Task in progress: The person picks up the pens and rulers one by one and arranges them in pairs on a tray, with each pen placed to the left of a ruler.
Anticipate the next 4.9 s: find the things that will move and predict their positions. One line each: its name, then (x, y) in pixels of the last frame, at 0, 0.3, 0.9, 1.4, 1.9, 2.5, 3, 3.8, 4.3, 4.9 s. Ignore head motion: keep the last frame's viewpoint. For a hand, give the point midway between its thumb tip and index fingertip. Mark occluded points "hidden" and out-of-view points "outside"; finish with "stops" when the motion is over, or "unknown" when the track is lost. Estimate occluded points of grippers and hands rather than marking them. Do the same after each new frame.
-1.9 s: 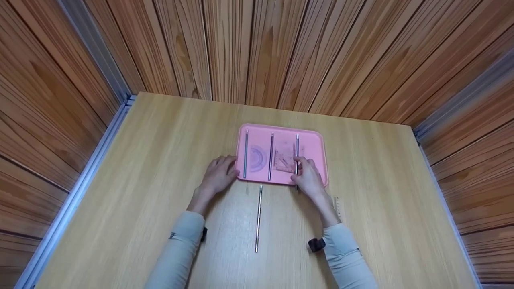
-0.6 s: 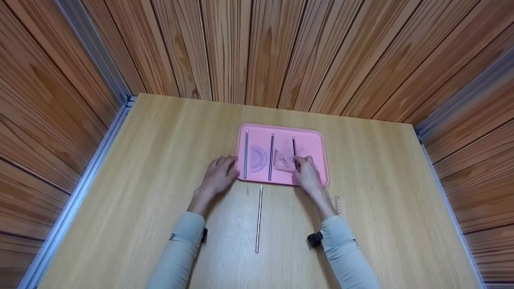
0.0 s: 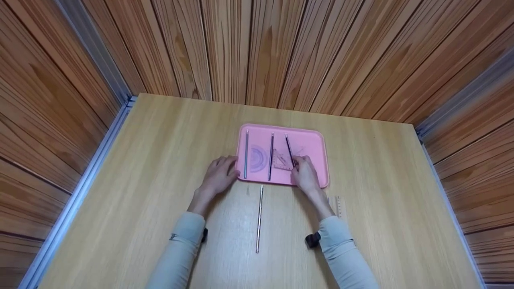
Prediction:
right hand: (298, 163) (299, 164) (300, 164) (298, 165) (298, 168) (304, 175) (318, 185) (326, 198) (325, 201) (328, 203)

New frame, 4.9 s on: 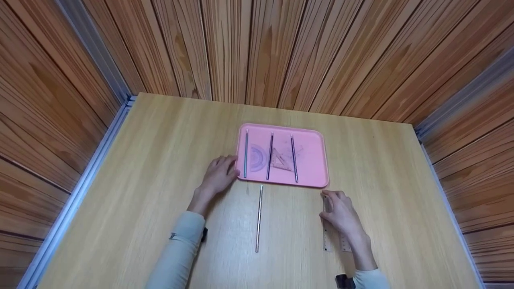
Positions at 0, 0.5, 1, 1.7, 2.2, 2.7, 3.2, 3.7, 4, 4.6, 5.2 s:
clear ruler with dark marks: (328, 224) (327, 225) (327, 225) (327, 224) (326, 225) (325, 224) (324, 220) (324, 215) (322, 208) (319, 207) (314, 182)
right hand: (327, 202) (327, 203) (328, 206) (327, 203) (329, 202) (329, 204) (328, 202) (327, 201) (330, 194) (325, 192) (321, 171)

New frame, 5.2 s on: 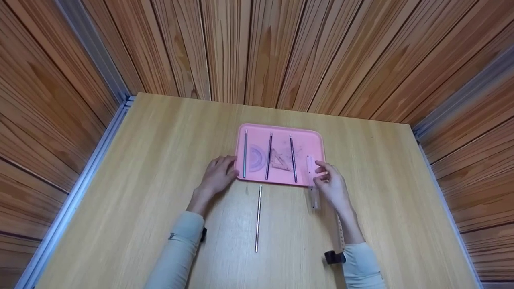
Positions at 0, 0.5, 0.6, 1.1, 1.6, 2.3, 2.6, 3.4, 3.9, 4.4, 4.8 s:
clear ruler with dark marks: (313, 182) (307, 166) (306, 165) (305, 163) (304, 164) stops
right hand: (320, 171) (313, 158) (312, 156) (312, 155) (311, 155) (307, 159) (306, 158) (302, 162) (300, 167) (296, 175) (290, 182)

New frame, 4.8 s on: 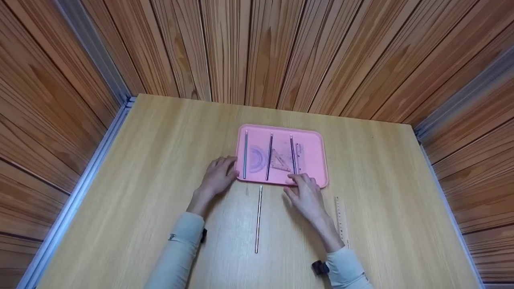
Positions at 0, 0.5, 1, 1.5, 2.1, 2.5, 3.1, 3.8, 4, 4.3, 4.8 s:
red pencil: (259, 219) (259, 219) (259, 219) (258, 219) (257, 220) (258, 222) (259, 222) (266, 216) (268, 214) (271, 207) (277, 200)
right hand: (290, 183) (270, 198) (254, 211) (255, 213) (257, 220) (259, 220) (259, 219) (268, 213) (270, 212) (273, 209) (279, 203)

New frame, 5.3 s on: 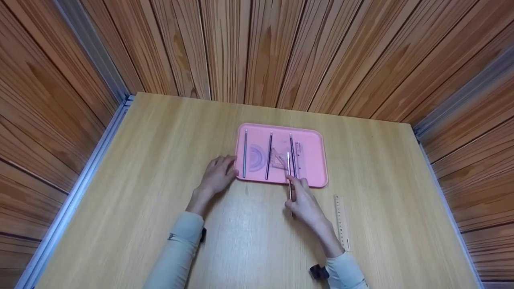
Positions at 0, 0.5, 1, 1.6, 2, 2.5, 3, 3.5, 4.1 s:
red pencil: (291, 185) (304, 171) (311, 163) (313, 157) (309, 159) stops
right hand: (293, 189) (305, 177) (311, 166) (314, 160) (313, 163) (312, 165) (309, 165) (308, 166) (311, 170)

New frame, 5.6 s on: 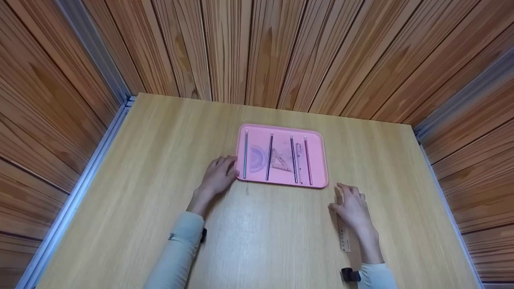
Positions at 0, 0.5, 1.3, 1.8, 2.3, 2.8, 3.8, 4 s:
translucent numbered ruler: (342, 224) (342, 224) (342, 224) (341, 225) (342, 225) (342, 224) (336, 214) (334, 207)
right hand: (338, 194) (341, 201) (342, 208) (342, 209) (342, 210) (343, 208) (335, 199) (333, 193)

